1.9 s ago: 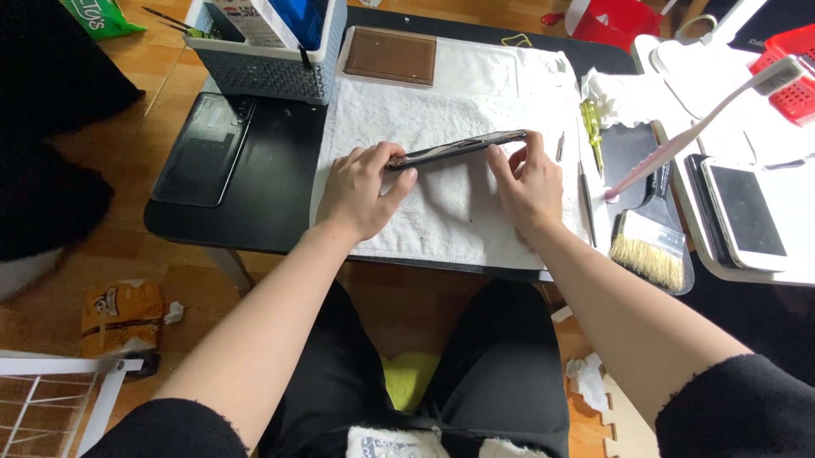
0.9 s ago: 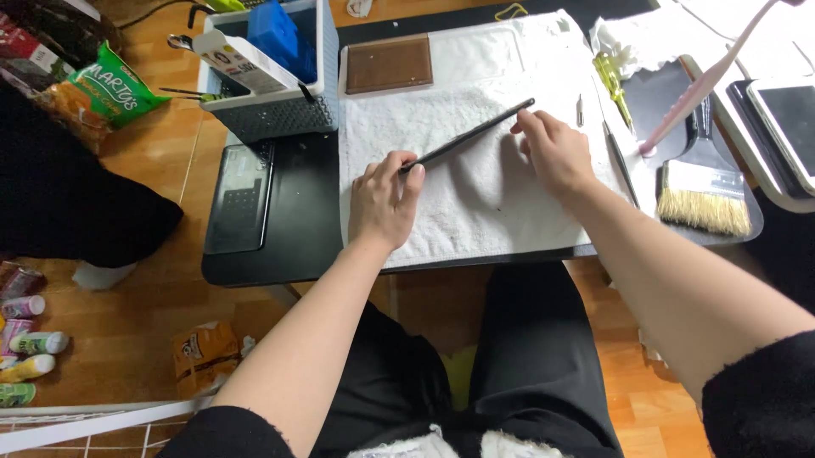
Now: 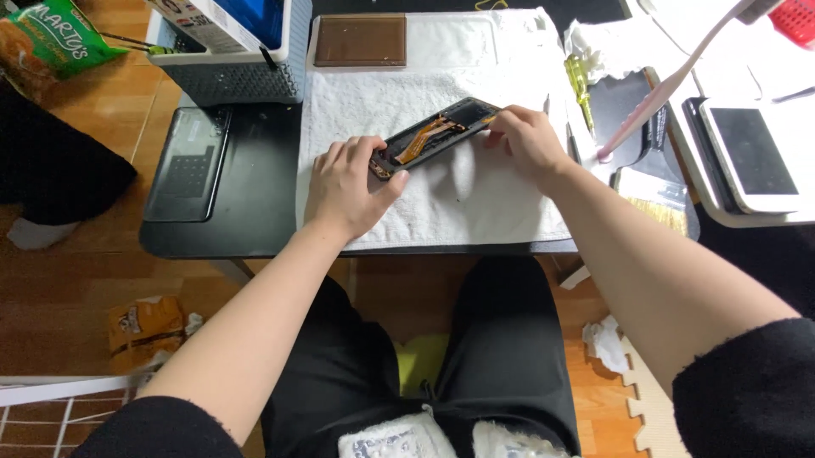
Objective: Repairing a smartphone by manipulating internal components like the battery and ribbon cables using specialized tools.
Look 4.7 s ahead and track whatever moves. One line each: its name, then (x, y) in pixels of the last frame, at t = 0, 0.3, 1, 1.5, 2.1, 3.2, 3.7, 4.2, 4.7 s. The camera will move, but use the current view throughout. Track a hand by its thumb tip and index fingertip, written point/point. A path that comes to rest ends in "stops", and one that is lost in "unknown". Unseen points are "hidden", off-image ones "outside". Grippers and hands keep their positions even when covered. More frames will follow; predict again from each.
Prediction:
left hand: (407, 178)/(382, 152) (410, 186)/(383, 152) (410, 191)/(379, 150) (407, 193)/(380, 155) (408, 188)/(378, 151) (401, 190)/(380, 138) (397, 191)/(378, 143) (397, 182)/(374, 137) (398, 172)/(378, 141)

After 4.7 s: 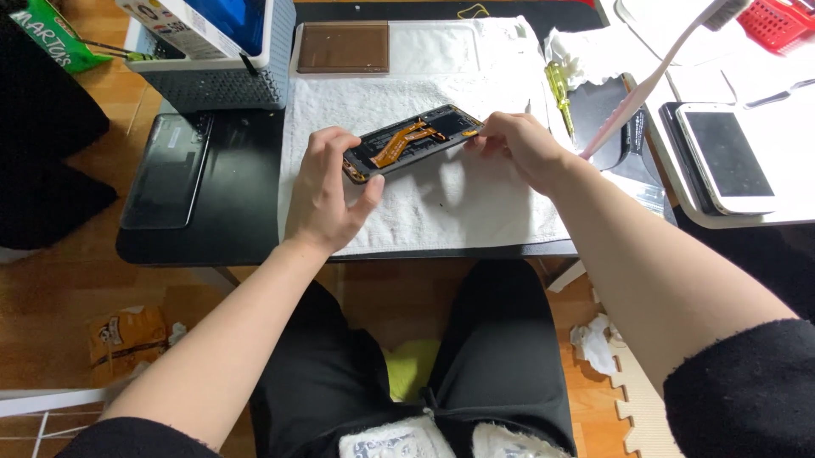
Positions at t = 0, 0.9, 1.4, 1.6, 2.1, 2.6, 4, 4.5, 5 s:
opened smartphone with orange ribbon cables: (413, 144) (405, 135) (405, 134) (405, 132) (405, 134) (407, 137) (404, 132) stops
left hand: (379, 178)/(359, 148) (358, 156)/(349, 150) (355, 152)/(349, 152) (357, 151)/(351, 152) (360, 153)/(351, 152) (364, 161)/(352, 153) (350, 156)/(348, 146) (341, 151)/(348, 145) (338, 152)/(349, 144)
right hand: (480, 135)/(470, 143) (476, 115)/(463, 133) (461, 117)/(462, 117) (457, 117)/(456, 115) (460, 117)/(456, 113) (463, 122)/(457, 110) (459, 123)/(455, 109) (462, 129)/(460, 109) (466, 119)/(462, 107)

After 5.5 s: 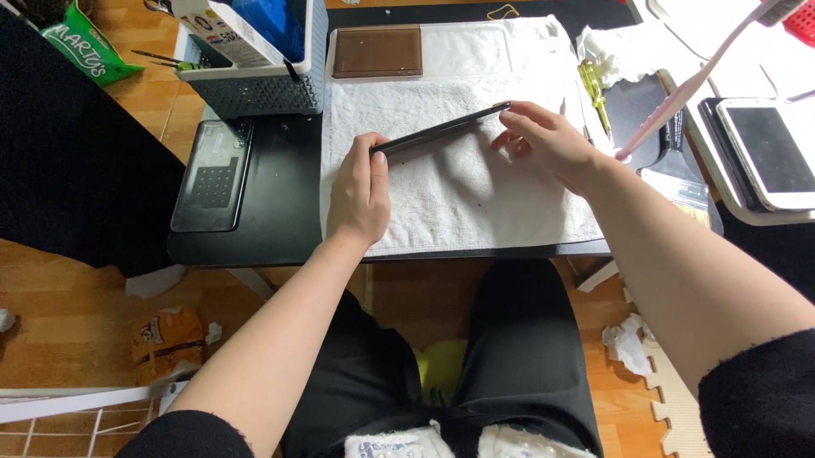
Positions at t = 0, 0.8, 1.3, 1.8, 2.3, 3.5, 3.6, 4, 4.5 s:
opened smartphone with orange ribbon cables: (441, 129) (438, 136) (440, 138) (447, 131) (444, 135) (448, 146) (452, 153) (453, 157) (451, 159)
left hand: (376, 155)/(387, 148) (386, 157)/(389, 150) (389, 161)/(390, 151) (393, 157)/(397, 146) (392, 157)/(394, 152) (405, 172)/(399, 161) (419, 185)/(406, 165) (413, 181)/(408, 171) (406, 182)/(404, 171)
right hand: (500, 113)/(496, 107) (495, 106)/(490, 124) (503, 115)/(492, 121) (497, 108)/(491, 120) (494, 110)/(490, 116) (735, 129)/(754, 126) (735, 122)/(752, 124) (733, 119)/(752, 130) (811, 126)/(794, 123)

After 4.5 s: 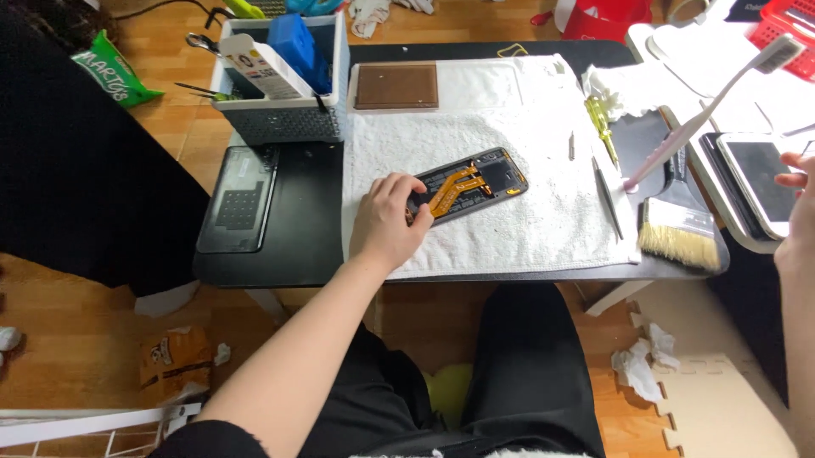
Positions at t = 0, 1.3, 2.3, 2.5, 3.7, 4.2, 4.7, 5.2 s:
small black SIM tray: hidden (460, 85) (442, 71) stops
left hand: (424, 206)/(422, 196) (409, 119)/(413, 112) (404, 119)/(411, 112) (401, 122)/(407, 110) (409, 153)/(402, 83) (458, 168)/(445, 103) (472, 180)/(459, 124) (449, 197)/(440, 147)
right hand: (806, 158)/(789, 155) (469, 95)/(467, 91) (464, 98)/(447, 59) (466, 100)/(445, 53) (506, 98)/(486, 66) (548, 163)/(531, 134) (542, 167)/(520, 153) (453, 193)/(440, 178)

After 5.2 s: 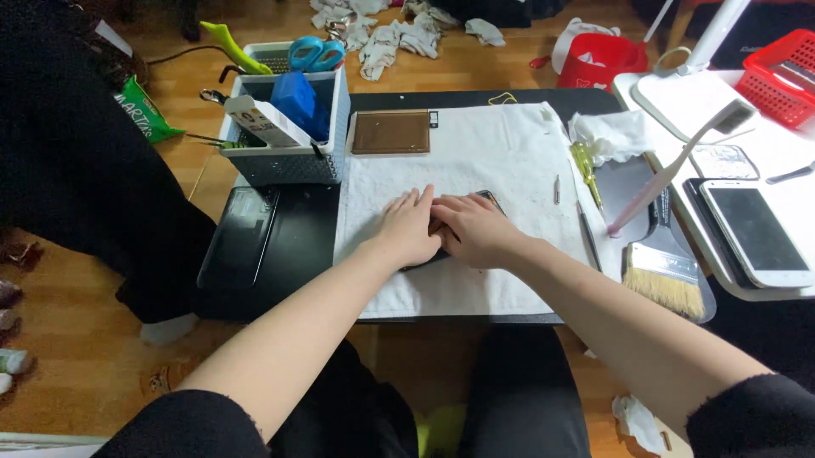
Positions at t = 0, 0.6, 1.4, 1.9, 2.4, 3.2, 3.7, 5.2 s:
slim green screwdriver: (229, 145) (229, 145) (229, 145) (229, 145) (231, 145) (187, 138) (304, 161) (218, 132)
left hand: (439, 237)/(431, 188) (416, 236)/(418, 209) (298, 181)/(308, 174) (201, 135)/(197, 139) (205, 135)/(198, 138) (147, 135)/(154, 128) (267, 152)/(275, 154) (186, 112)/(180, 115)
right hand: (441, 233)/(430, 219) (445, 237)/(429, 217) (445, 243)/(438, 228) (443, 237)/(442, 233) (451, 221)/(442, 221) (473, 225)/(454, 229) (463, 248)/(440, 250) (570, 195)/(578, 191)

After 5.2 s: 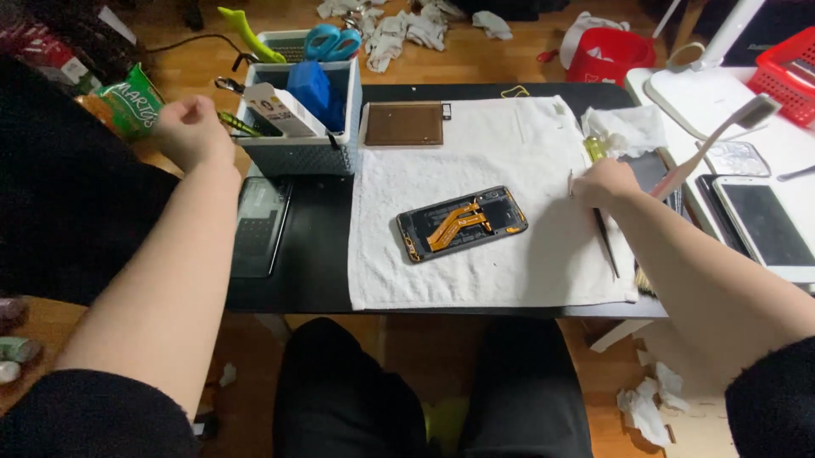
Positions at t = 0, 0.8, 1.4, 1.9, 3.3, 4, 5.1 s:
opened smartphone with orange ribbon cables: (462, 224) (462, 224) (471, 216) (467, 199) (468, 215) (471, 212) (475, 212)
yellow translucent screwdriver: (597, 156) (581, 171) (556, 241) (560, 230) (578, 243) (551, 221) (549, 233)
left hand: (201, 99)/(194, 103) (350, 158)/(350, 117) (476, 242)/(443, 199) (465, 205)/(432, 193) (471, 242)/(432, 212) (468, 247)/(445, 210) (471, 247)/(447, 199)
right hand: (580, 190)/(588, 185) (558, 174)/(553, 171) (532, 229)/(519, 232) (556, 219)/(528, 209) (553, 227)/(544, 221) (581, 187)/(509, 217) (491, 235)/(484, 236)

